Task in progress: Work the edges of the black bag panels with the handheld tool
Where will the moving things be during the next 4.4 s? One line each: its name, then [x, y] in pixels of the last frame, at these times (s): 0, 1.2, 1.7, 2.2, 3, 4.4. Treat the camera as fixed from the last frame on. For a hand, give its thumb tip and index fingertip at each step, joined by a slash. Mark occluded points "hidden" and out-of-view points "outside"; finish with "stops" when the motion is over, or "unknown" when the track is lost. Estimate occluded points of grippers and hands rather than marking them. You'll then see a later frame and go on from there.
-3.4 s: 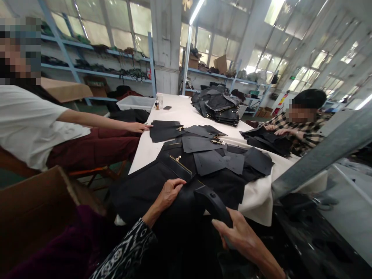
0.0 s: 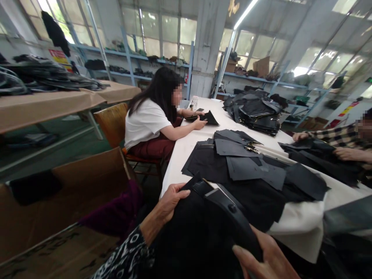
black handheld trimmer: [234, 219] outside outside [274, 260] [244, 221] [249, 179]
black bag panel with zipper: [189, 229] outside [150, 213] [190, 188] [188, 182] [185, 181]
left hand: [193, 194]/[198, 188] outside/[182, 271] [187, 171]/[192, 141] [197, 220]/[207, 209] [202, 185]/[201, 178] [199, 183]/[201, 180]
right hand: [234, 247]/[236, 251] outside outside unknown

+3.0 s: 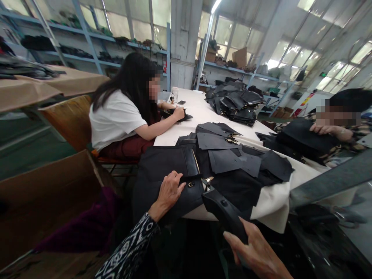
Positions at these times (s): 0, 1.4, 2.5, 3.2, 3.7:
black handheld trimmer: [224, 214] [227, 172] [244, 204] [218, 193] [204, 202]
black bag panel with zipper: [169, 182] [166, 181] [161, 182] [159, 182] [158, 180]
left hand: [184, 183]/[183, 176] [180, 181]/[183, 178] [190, 204]/[191, 206] [188, 207]/[188, 208] [188, 209]/[187, 209]
right hand: [224, 231]/[228, 234] [222, 179]/[228, 191] [242, 220]/[250, 236] [218, 206]/[224, 216] [208, 217]/[217, 220]

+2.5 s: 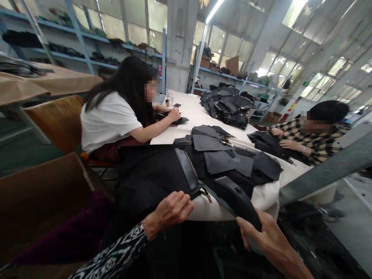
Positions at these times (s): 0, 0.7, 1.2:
black handheld trimmer: [238, 201] [215, 192] [201, 201]
right hand: [237, 216]/[244, 232] [214, 204]/[220, 214] [205, 215]/[214, 218]

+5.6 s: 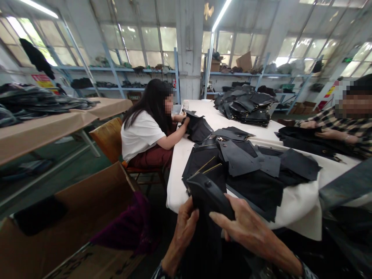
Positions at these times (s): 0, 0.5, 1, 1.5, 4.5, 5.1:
black handheld trimmer: [210, 197] [248, 198] [241, 185] [219, 170] [200, 182] [237, 185]
black bag panel with zipper: [205, 221] [193, 207] [199, 200] [198, 195] [196, 197] [201, 193]
left hand: [199, 207]/[202, 192] [171, 200]/[169, 192] [184, 176]/[184, 175] [191, 166]/[194, 165] [173, 160]/[168, 164] [170, 165]/[172, 167]
right hand: [212, 209]/[216, 209] [247, 210]/[254, 220] [242, 195]/[247, 202] [220, 176]/[224, 182] [202, 199]/[206, 193] [235, 197]/[242, 209]

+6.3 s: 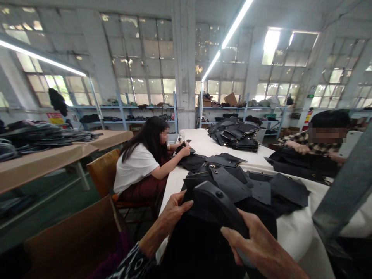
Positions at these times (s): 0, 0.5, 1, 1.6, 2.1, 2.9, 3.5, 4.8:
black handheld trimmer: [221, 209] [249, 206] [274, 266] [229, 248] [242, 251] [213, 232] [174, 225] [183, 222]
black bag panel with zipper: [198, 236] [177, 192] [190, 212] [189, 208] [187, 210] [189, 210] [187, 205] [192, 203]
left hand: [196, 203]/[200, 196] [175, 171]/[185, 160] [204, 248]/[209, 235] [202, 249]/[207, 234] [202, 250]/[207, 234] [169, 227]/[169, 222] [161, 221]/[165, 222] [162, 221]/[165, 225]
right hand: [222, 225]/[225, 234] [250, 219]/[261, 240] outside [232, 266]/[237, 270] [244, 269]/[252, 278] [213, 249]/[221, 257] [175, 236]/[181, 239] [186, 233]/[191, 237]

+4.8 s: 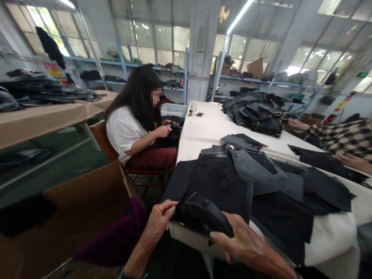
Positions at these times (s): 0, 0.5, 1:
black handheld trimmer: [206, 215] [225, 208] [244, 201]
black bag panel with zipper: [212, 190] [213, 196] [207, 204]
left hand: [177, 206]/[179, 208] [174, 192]/[176, 191] [208, 203]/[208, 196]

